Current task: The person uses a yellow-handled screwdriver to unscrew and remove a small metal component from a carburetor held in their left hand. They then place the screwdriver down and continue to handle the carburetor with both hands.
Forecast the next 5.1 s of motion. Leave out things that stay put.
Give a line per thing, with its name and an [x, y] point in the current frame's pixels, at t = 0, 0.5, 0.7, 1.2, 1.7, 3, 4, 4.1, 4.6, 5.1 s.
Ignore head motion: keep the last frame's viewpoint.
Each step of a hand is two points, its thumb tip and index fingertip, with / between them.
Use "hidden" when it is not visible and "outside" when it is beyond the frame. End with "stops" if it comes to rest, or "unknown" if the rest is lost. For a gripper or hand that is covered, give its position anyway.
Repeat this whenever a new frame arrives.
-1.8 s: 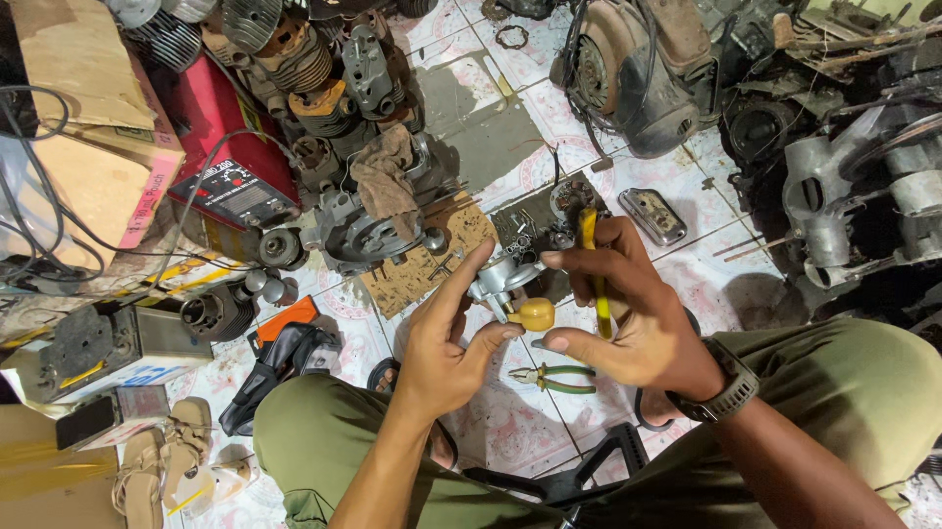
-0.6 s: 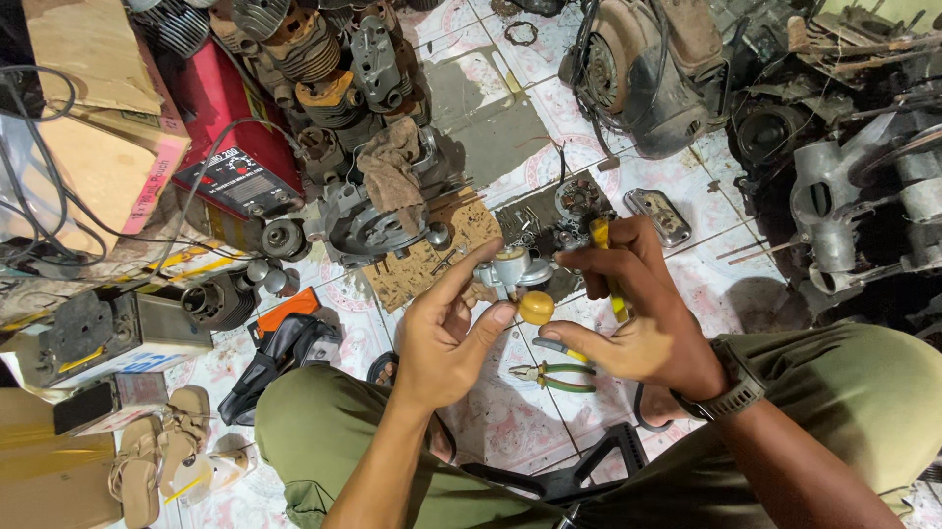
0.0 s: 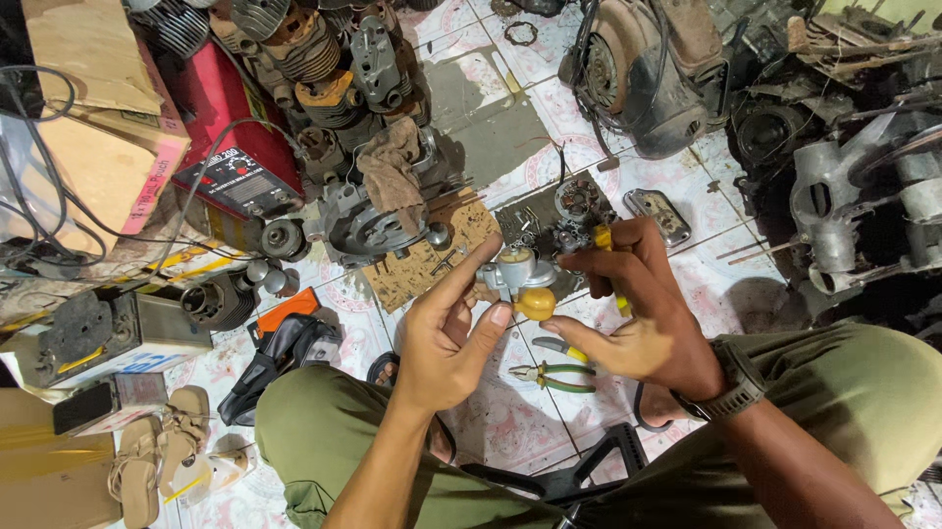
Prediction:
metal carburetor part with yellow float: [520, 278] [534, 282] [537, 282] [528, 277] [527, 272] [531, 273] [535, 276] stops
yellow-handled screwdriver: [608, 257] [604, 259] [606, 259] [592, 252] [590, 247] [590, 256] [593, 259] [590, 257] [589, 267] [592, 277]
left hand: [505, 310]/[491, 243] [527, 314]/[509, 273] [531, 315]/[511, 273] [516, 304]/[500, 262] [505, 295]/[492, 267] [504, 294]/[502, 261] [512, 293]/[514, 248] [514, 292]/[517, 247] [514, 292]/[522, 245] [520, 293]/[528, 247]
right hand: [551, 324]/[565, 260] [550, 315]/[561, 258] [549, 315]/[562, 259] [542, 325]/[562, 256] [536, 319]/[562, 249] [547, 310]/[560, 259] [541, 320]/[565, 259] [539, 327]/[565, 258] [536, 355]/[562, 264] [548, 339]/[561, 277]

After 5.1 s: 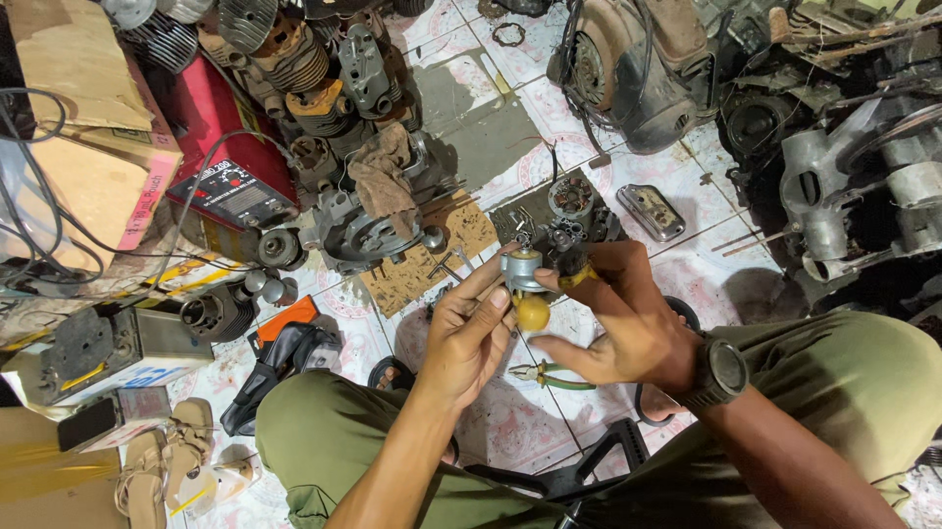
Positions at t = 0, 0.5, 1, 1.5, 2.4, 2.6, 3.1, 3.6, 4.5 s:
yellow-handled screwdriver: [575, 275] [573, 278] [572, 280] [573, 281] [574, 276] [573, 269] [580, 254] stops
left hand: [508, 294]/[515, 248] [505, 293]/[515, 248] [510, 294]/[517, 249] [505, 295]/[515, 251] [509, 293]/[519, 254] [510, 293]/[522, 253] [506, 290]/[520, 255] [499, 292]/[496, 253] [506, 292]/[492, 250]
right hand: [535, 338]/[545, 276] [534, 351]/[546, 275] [529, 348]/[538, 275] [526, 336]/[556, 287] [533, 333]/[551, 280] [533, 335]/[548, 272] [547, 307]/[551, 252] [542, 309]/[551, 245] [540, 299]/[548, 249]

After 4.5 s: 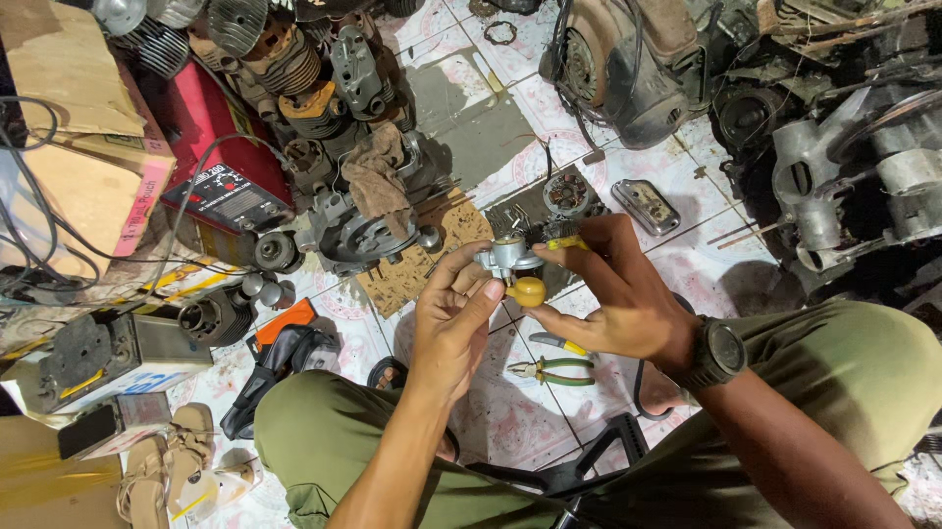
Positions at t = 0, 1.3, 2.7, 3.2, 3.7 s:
metal carburetor part with yellow float: [514, 266] [519, 253] [558, 272] [585, 315] [593, 332]
yellow-handled screwdriver: [567, 244] [612, 195] [557, 302] stops
left hand: [498, 288]/[482, 246] [507, 266]/[492, 233] [557, 286]/[555, 258] [588, 324]/[586, 306] [595, 341]/[590, 322]
right hand: [530, 294]/[536, 244] [616, 228]/[611, 226] [493, 363]/[455, 330] unknown

